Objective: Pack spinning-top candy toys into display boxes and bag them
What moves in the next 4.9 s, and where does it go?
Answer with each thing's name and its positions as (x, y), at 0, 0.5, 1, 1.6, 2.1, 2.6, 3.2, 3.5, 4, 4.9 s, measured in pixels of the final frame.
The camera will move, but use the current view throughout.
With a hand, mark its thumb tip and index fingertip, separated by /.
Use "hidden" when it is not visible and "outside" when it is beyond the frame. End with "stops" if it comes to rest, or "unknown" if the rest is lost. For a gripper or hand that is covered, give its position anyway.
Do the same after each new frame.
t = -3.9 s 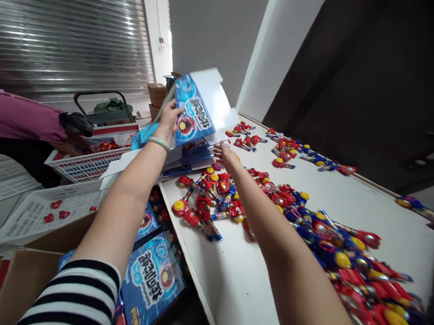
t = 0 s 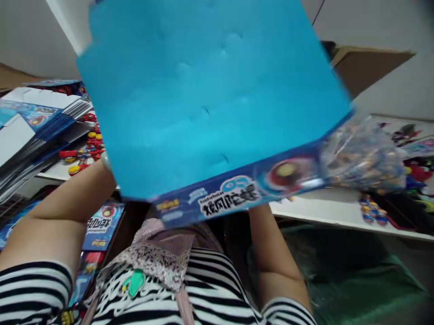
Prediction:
blue and white cardboard display box: hidden (189, 147) (194, 154) (189, 146) (189, 150) (191, 155) (188, 155) (187, 157) (187, 159) (185, 161)

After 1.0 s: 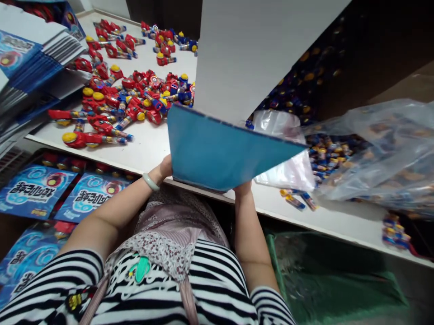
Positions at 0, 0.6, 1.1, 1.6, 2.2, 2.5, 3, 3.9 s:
blue and white cardboard display box: (220, 144) (217, 134) (214, 138) (215, 144) (211, 144) (211, 147) (209, 148) (205, 149)
left hand: (182, 147)/(187, 148) (185, 147)/(185, 140) (185, 152)/(186, 136) (188, 155)/(193, 141) (187, 157)/(195, 143) (188, 158)/(196, 144) (190, 159)/(196, 147) (214, 179)/(211, 163)

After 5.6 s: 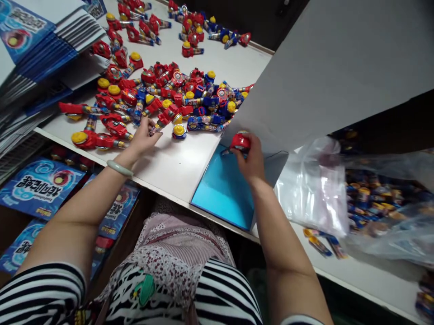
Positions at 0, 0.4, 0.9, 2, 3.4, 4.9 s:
red spinning-top candy toy: (165, 115) (203, 142) (236, 146) hidden (225, 159) (225, 159)
red spinning-top candy toy: (104, 141) (104, 141) (104, 141) (133, 140) (227, 179) (222, 180)
red spinning-top candy toy: hidden hidden hidden hidden (174, 142) (220, 204)
left hand: (165, 133)/(157, 128) (209, 174)/(199, 158) (204, 161)/(202, 147) (147, 151)/(154, 149) (170, 168)/(163, 152) (181, 140)/(184, 129)
right hand: (231, 149)/(240, 133) (225, 151)/(229, 136) (231, 154)/(248, 129) unknown

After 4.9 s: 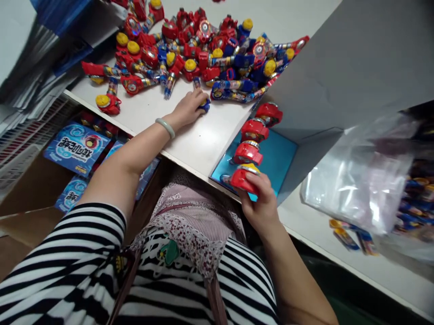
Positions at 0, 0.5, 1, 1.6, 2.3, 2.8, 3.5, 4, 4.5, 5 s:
blue spinning-top candy toy: (203, 103) (343, 95) (300, 130) (288, 132) (292, 129) stops
blue spinning-top candy toy: hidden hidden (230, 92) (236, 91) (297, 113) (396, 148) (317, 144) (319, 142) stops
blue spinning-top candy toy: hidden hidden hidden hidden (226, 108) (226, 108) (200, 91) (381, 76) (301, 155) (298, 147)
left hand: (205, 111)/(209, 98) (358, 50)/(340, 44) (224, 100)/(226, 79) (230, 98)/(234, 86) (228, 84)/(227, 82) (230, 104)/(228, 87) (202, 99)/(195, 80) (338, 107)/(336, 51) unknown
right hand: (235, 187)/(240, 172) (309, 129)/(401, 40) (292, 134)/(305, 116) (281, 140)/(291, 122) (314, 115)/(332, 91) (369, 151)/(411, 121) (316, 149)/(317, 128) (318, 146)/(379, 84) (289, 163)/(304, 141) (287, 159)/(303, 135)

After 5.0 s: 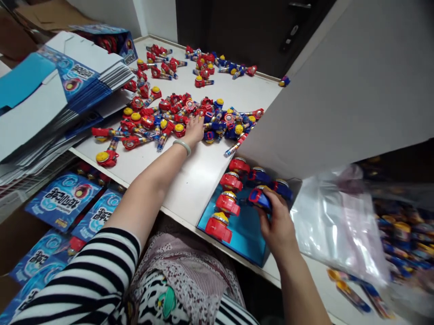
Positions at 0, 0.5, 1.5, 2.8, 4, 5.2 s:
blue spinning-top candy toy: (260, 199) (265, 204) (289, 221) (280, 210) stops
blue spinning-top candy toy: hidden (203, 129) (258, 201) (256, 195) stops
blue spinning-top candy toy: hidden hidden hidden hidden (281, 229) (247, 220)
red spinning-top candy toy: hidden hidden hidden hidden (186, 163) (188, 148)
left hand: (201, 131)/(203, 122) (189, 150)/(185, 141) (255, 201)/(263, 195) (161, 131)/(158, 131) (195, 172)/(191, 162) (186, 167)/(186, 160)
right hand: (258, 207)/(263, 188) (261, 209)/(267, 191) (286, 224)/(294, 203) (256, 226)/(247, 218) (266, 234)/(290, 224) (268, 225)/(276, 203)

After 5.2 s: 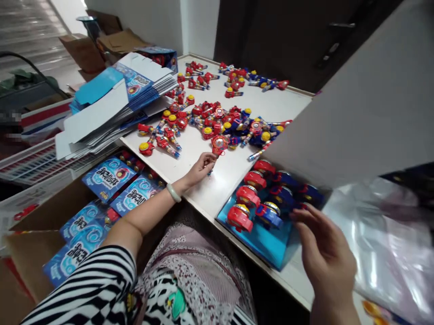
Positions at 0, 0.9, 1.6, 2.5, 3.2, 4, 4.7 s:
red spinning-top candy toy: (218, 145) (317, 247) (301, 238) (298, 237) stops
blue spinning-top candy toy: hidden hidden hidden (324, 253) (273, 244) (278, 259) (277, 253)
red spinning-top candy toy: hidden hidden hidden (214, 138) (207, 143) (355, 310) (297, 271)
left hand: (214, 162)/(215, 157) (226, 152)/(220, 150) (237, 150)/(239, 140) (227, 145)/(221, 134) (204, 154)/(204, 139) (266, 251)/(287, 240) (274, 202)/(287, 184)
right hand: (292, 221)/(302, 201) (301, 250)/(327, 240) (294, 249)/(312, 231) (309, 262)/(349, 248) (262, 251)/(273, 239) (319, 291)/(364, 291) (368, 290)/(381, 265)

